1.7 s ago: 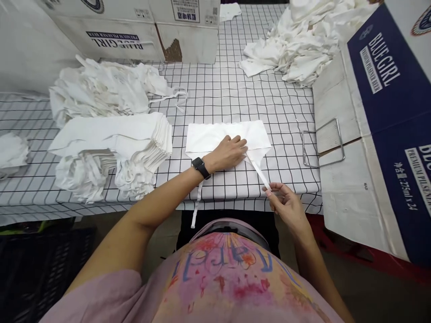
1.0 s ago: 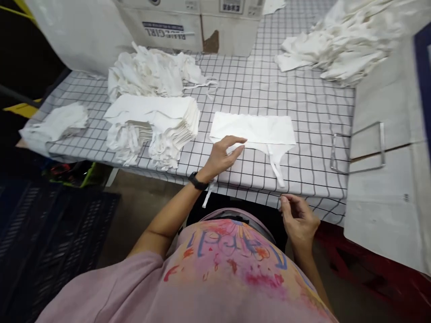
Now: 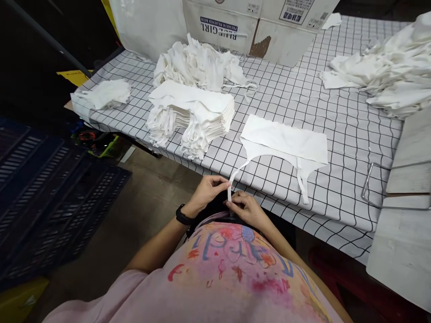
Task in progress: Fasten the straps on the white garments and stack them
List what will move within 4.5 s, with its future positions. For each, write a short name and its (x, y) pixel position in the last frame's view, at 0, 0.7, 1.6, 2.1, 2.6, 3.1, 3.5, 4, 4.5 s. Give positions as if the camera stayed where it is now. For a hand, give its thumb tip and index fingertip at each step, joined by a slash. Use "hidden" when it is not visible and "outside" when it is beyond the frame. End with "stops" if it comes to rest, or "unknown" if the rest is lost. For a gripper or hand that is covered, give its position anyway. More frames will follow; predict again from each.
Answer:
white strapped garment: (284, 144) (289, 145) (286, 138) (286, 137) (287, 135) (286, 133) stops
left hand: (234, 184)/(233, 187) (250, 191)/(246, 198) (252, 167)/(254, 166) (263, 142)/(262, 146) (264, 141)/(263, 142) (266, 139)/(264, 143) (267, 139)/(264, 144) stops
right hand: (225, 203)/(229, 212) (258, 200)/(252, 195) (267, 165)/(264, 165) (272, 148)/(269, 155) (270, 141)/(269, 146) stops

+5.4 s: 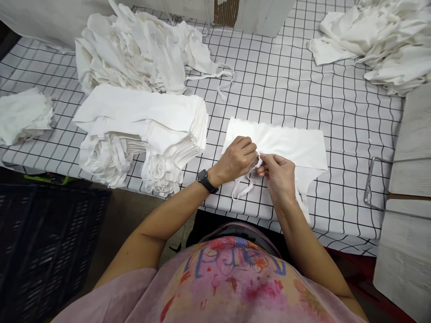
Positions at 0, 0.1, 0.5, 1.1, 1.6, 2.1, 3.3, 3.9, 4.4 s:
left hand: (257, 154)/(252, 163) (256, 154)/(251, 162) (256, 154)/(251, 163) (254, 154)/(252, 162) (252, 153)/(250, 160) (229, 157)/(238, 153) (254, 178)/(260, 154) (248, 155)/(248, 148) (230, 127)/(230, 114)
right hand: (260, 154)/(262, 162) (259, 155)/(261, 163) (257, 157)/(259, 166) (254, 161)/(262, 167) (255, 165)/(256, 172) (306, 169)/(318, 155) (296, 182)/(291, 162) (323, 163)/(310, 155) (320, 132)/(318, 134)

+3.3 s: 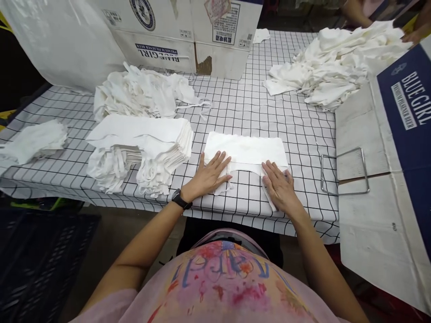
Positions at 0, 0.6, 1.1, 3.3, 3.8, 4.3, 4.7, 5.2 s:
white strapped garment: (245, 153) (247, 153) (246, 154) (244, 251) (276, 211) (246, 161) stops
left hand: (231, 177)/(234, 158) (225, 159)/(225, 154) (211, 140)/(210, 130) (127, 206)/(134, 191) (178, 155)/(168, 150) (210, 144)/(213, 139) (214, 184)/(221, 184) (205, 214)/(203, 217)
right hand: (264, 177)/(260, 163) (279, 159)/(274, 156) (280, 139)/(280, 141) unknown

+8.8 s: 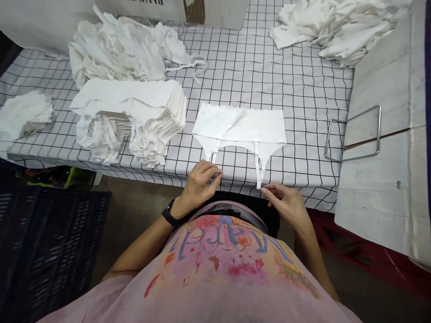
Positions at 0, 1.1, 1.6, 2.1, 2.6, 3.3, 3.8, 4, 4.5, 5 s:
white strapped garment: (240, 128) (241, 127) (243, 134) hidden (80, 88) (95, 91) stops
white strapped garment: hidden hidden hidden hidden hidden (153, 66) (153, 70) (142, 38) outside (273, 49)
left hand: (220, 174)/(222, 177) (204, 112)/(207, 104) (199, 107)/(200, 105) outside (83, 82)/(82, 81) (93, 64)/(101, 67) (144, 71)/(147, 59) (143, 39)/(144, 35) outside unknown
right hand: (263, 188)/(264, 192) (286, 119)/(286, 121) (296, 118)/(303, 123) (168, 114)/(186, 120) (162, 87)/(173, 93) (156, 63)/(158, 67) (151, 56)/(151, 60) (131, 1)/(136, 7) outside outside

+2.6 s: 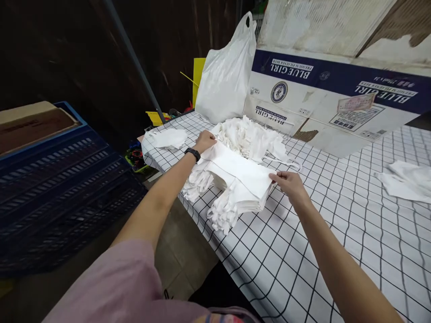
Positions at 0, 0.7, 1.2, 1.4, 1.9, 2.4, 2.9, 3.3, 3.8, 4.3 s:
white strapped garment: hidden (262, 153) (259, 154) (270, 142) (360, 161) outside outside outside hidden hidden
left hand: (216, 144)/(215, 143) (230, 140)/(231, 141) (252, 151)/(258, 146) (269, 142)/(270, 139) (399, 132)/(378, 137) outside unknown
right hand: (268, 175)/(271, 181) (265, 153)/(264, 155) (263, 148)/(262, 149) (278, 129)/(279, 132) outside outside unknown

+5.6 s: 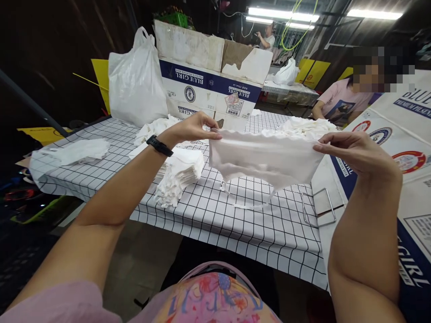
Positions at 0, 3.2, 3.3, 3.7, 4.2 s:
white strapped garment: (264, 159) outside (280, 274) (242, 196) (240, 187)
left hand: (223, 141)/(216, 136) (177, 222)/(178, 216) (195, 203)/(196, 197) (214, 173)/(218, 170) (246, 184)/(254, 182)

